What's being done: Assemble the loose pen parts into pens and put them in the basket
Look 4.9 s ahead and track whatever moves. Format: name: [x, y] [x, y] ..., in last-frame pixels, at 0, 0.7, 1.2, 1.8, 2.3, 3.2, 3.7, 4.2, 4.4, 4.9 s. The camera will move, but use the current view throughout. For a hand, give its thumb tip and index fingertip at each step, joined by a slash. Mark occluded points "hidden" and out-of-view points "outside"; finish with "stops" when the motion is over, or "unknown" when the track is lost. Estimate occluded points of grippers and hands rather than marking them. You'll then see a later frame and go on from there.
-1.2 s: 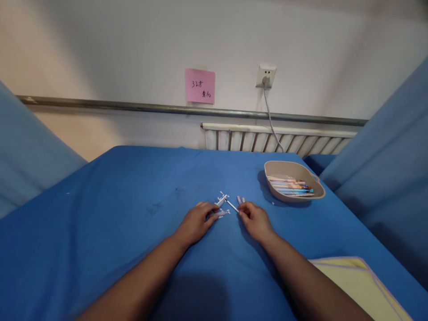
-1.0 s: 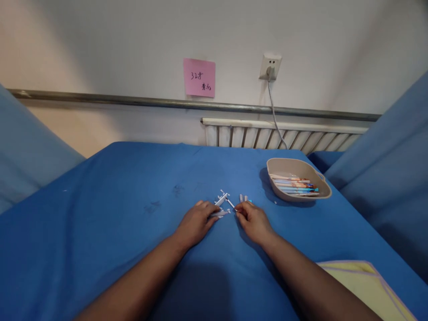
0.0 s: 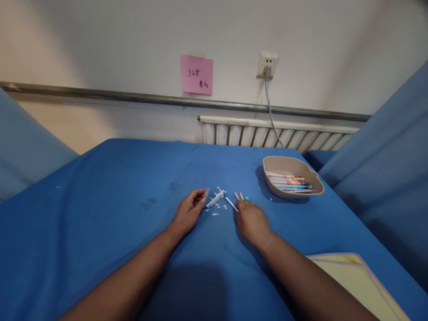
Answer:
white pen refill: [233, 206] [230, 203] [233, 202] [231, 205] [227, 204] [221, 203] [217, 205] [217, 204] [216, 204] [223, 207]
translucent pen grip section: [205, 194] [199, 194] [210, 202] [210, 205] [221, 228] [214, 211] [209, 219] [210, 217] [208, 221] [214, 215]
pink patterned pen barrel: [241, 196] [241, 196] [241, 196] [241, 196] [241, 196] [241, 196] [241, 196] [244, 202] [242, 204] [250, 200]
left hand: [209, 196]/[209, 193] [203, 193]/[204, 197] [208, 204]/[215, 203] [209, 206]/[218, 205] [227, 227]/[229, 234] [218, 210]/[221, 212] [217, 209]/[219, 211] [217, 209]/[218, 210] [217, 208]/[218, 209] [220, 212]/[221, 212]
right hand: [243, 212]/[235, 208] [235, 208]/[232, 209] [239, 203]/[235, 205] [238, 205]/[234, 208] [227, 220]/[222, 215] [250, 198]/[248, 194] [249, 203]/[247, 201] [246, 204]/[245, 201] [248, 205]/[244, 203] [244, 198]/[244, 192]

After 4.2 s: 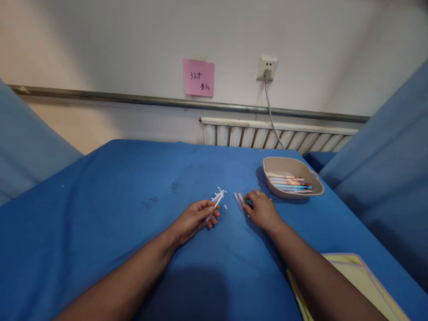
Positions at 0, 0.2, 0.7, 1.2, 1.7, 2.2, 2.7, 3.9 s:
translucent pen grip section: [210, 216] [208, 220] [214, 214] [220, 219] [220, 222] [219, 219] [220, 222] [211, 226]
pink patterned pen barrel: [242, 200] [241, 200] [248, 194] [235, 208] [235, 214] [236, 212] [237, 213] [230, 226]
left hand: [217, 207]/[218, 209] [217, 207]/[218, 208] [220, 211]/[221, 211] [225, 218]/[226, 218] [225, 223]/[226, 223] [224, 221]/[222, 222] [224, 222]/[222, 228] [216, 226]/[214, 230]
right hand: [245, 204]/[245, 201] [248, 205]/[244, 202] [243, 197]/[244, 192] [231, 212]/[233, 204] [229, 219]/[233, 216] [231, 218]/[234, 214] [232, 218]/[233, 210] [221, 230]/[222, 224]

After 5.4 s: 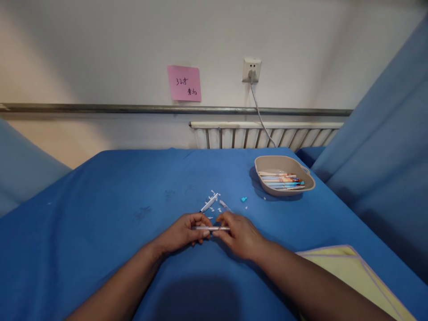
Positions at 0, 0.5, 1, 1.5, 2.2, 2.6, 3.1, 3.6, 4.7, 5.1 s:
translucent pen grip section: [200, 228] [201, 225] [208, 222] [215, 216] hidden hidden hidden hidden hidden hidden
pink patterned pen barrel: [220, 228] [216, 226] [219, 222] [235, 201] hidden hidden hidden hidden hidden hidden
white pen refill: [209, 205] [209, 205] [209, 205] [209, 205] [209, 205] [209, 205] [212, 215] [214, 218] [232, 207] [232, 207]
translucent pen grip section: [208, 203] [208, 203] [208, 203] [208, 203] [208, 203] [212, 213] [207, 200] [203, 203] [210, 209] [210, 209]
left hand: [212, 234]/[211, 231] [213, 225]/[213, 221] [207, 216]/[209, 222] [209, 218]/[210, 218] [202, 211]/[201, 207] [210, 217]/[211, 214] [204, 207]/[204, 206] [201, 209]/[200, 207] [205, 213]/[205, 211] [205, 213]/[205, 211]
right hand: [216, 233]/[217, 225] [220, 223]/[219, 227] [222, 222]/[220, 225] [239, 192]/[240, 198] [292, 175]/[297, 169] [229, 215]/[225, 209] [224, 215]/[220, 207] [226, 216]/[224, 214] [240, 199]/[242, 202] [241, 199]/[242, 202]

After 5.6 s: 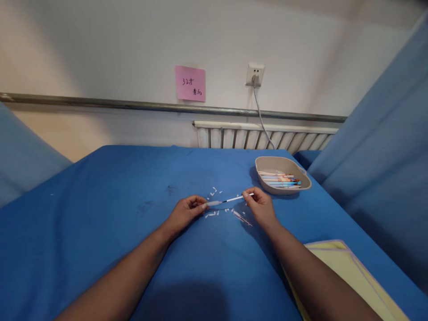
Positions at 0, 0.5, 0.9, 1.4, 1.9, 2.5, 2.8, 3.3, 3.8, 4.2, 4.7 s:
white pen refill: [236, 198] [230, 207] [229, 210] [222, 200] [228, 205] [230, 205] [230, 207] [224, 210] hidden hidden hidden
translucent pen grip section: [213, 203] [219, 213] [220, 219] [214, 210] [217, 214] [219, 215] [219, 215] [217, 215] [216, 217] [216, 215] [208, 213]
pale patterned pen barrel: [242, 218] [240, 217] [239, 216] [238, 215] [248, 196] [248, 194] [247, 196] [240, 204] [238, 210] [236, 209] [230, 211]
left hand: [209, 206]/[208, 205] [218, 218]/[217, 216] [221, 223]/[223, 221] [216, 212]/[217, 215] [219, 217]/[219, 217] [220, 219]/[219, 219] [219, 219]/[219, 218] [218, 219]/[219, 217] [219, 220]/[219, 218] [218, 218]/[218, 218] [217, 216]/[217, 215]
right hand: [243, 194]/[244, 197] [233, 203]/[227, 205] [231, 206]/[226, 205] [240, 216]/[238, 212] [247, 192]/[246, 191] [246, 193]/[248, 190] [245, 195]/[247, 190] [233, 207]/[237, 205] [231, 213]/[234, 212] [232, 213]/[231, 205] [231, 216]/[231, 210]

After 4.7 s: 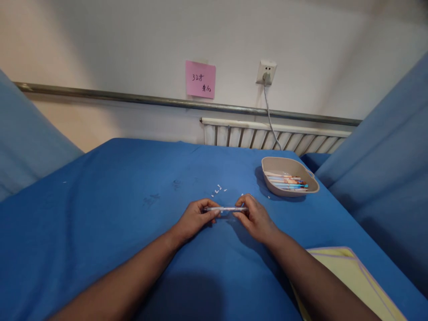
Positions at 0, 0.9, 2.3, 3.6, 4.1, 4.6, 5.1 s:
translucent pen grip section: [213, 209] [214, 209] [214, 208] [199, 189] [194, 190] [195, 187] [262, 167]
pale patterned pen barrel: [235, 209] [234, 212] [229, 210] [204, 177] [197, 177] [200, 174] [282, 161]
bunch of tiny white caps: [219, 192] [219, 192] [219, 192] [219, 192] [214, 209] [217, 207] [217, 207]
left hand: [221, 212]/[221, 212] [221, 210]/[220, 214] [220, 209]/[219, 213] [201, 190]/[202, 194] [195, 191]/[197, 195] [196, 189]/[199, 191] [266, 171]/[263, 170]
right hand: [235, 213]/[235, 208] [233, 216]/[233, 214] [232, 209]/[231, 208] [227, 197]/[225, 196] [209, 194]/[209, 192] [241, 196]/[239, 201] [234, 195]/[236, 200]

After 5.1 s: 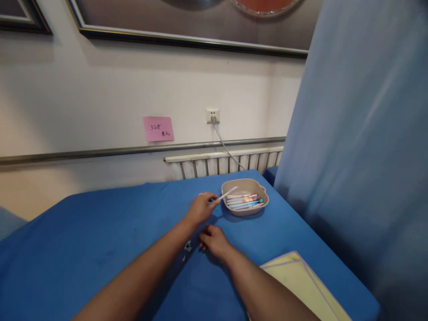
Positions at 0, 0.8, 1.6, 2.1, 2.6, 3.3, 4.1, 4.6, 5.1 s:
pale patterned pen barrel: [230, 192] [245, 194] hidden hidden hidden hidden hidden hidden hidden
small turquoise pen piece: [187, 248] [187, 248] [187, 248] [187, 248] [187, 248] [178, 247] [175, 251] stops
bunch of tiny white caps: [188, 250] [188, 250] [188, 251] [188, 252] [184, 255] [181, 249] [178, 253] [180, 250] [180, 250]
left hand: [221, 203]/[220, 202] [214, 205]/[216, 203] [199, 259]/[202, 244] [184, 247]/[190, 244] [181, 270]/[183, 250] [177, 254]/[183, 242] [171, 249]/[176, 241] [174, 251]/[181, 243] [174, 250]/[182, 241]
right hand: [196, 234]/[199, 239] [200, 237]/[202, 240] [203, 241]/[206, 243] [204, 244]/[207, 247] [203, 256]/[201, 248] [183, 249]/[180, 242] [182, 246]/[177, 245] [183, 243]/[179, 243] [184, 242]/[180, 242]

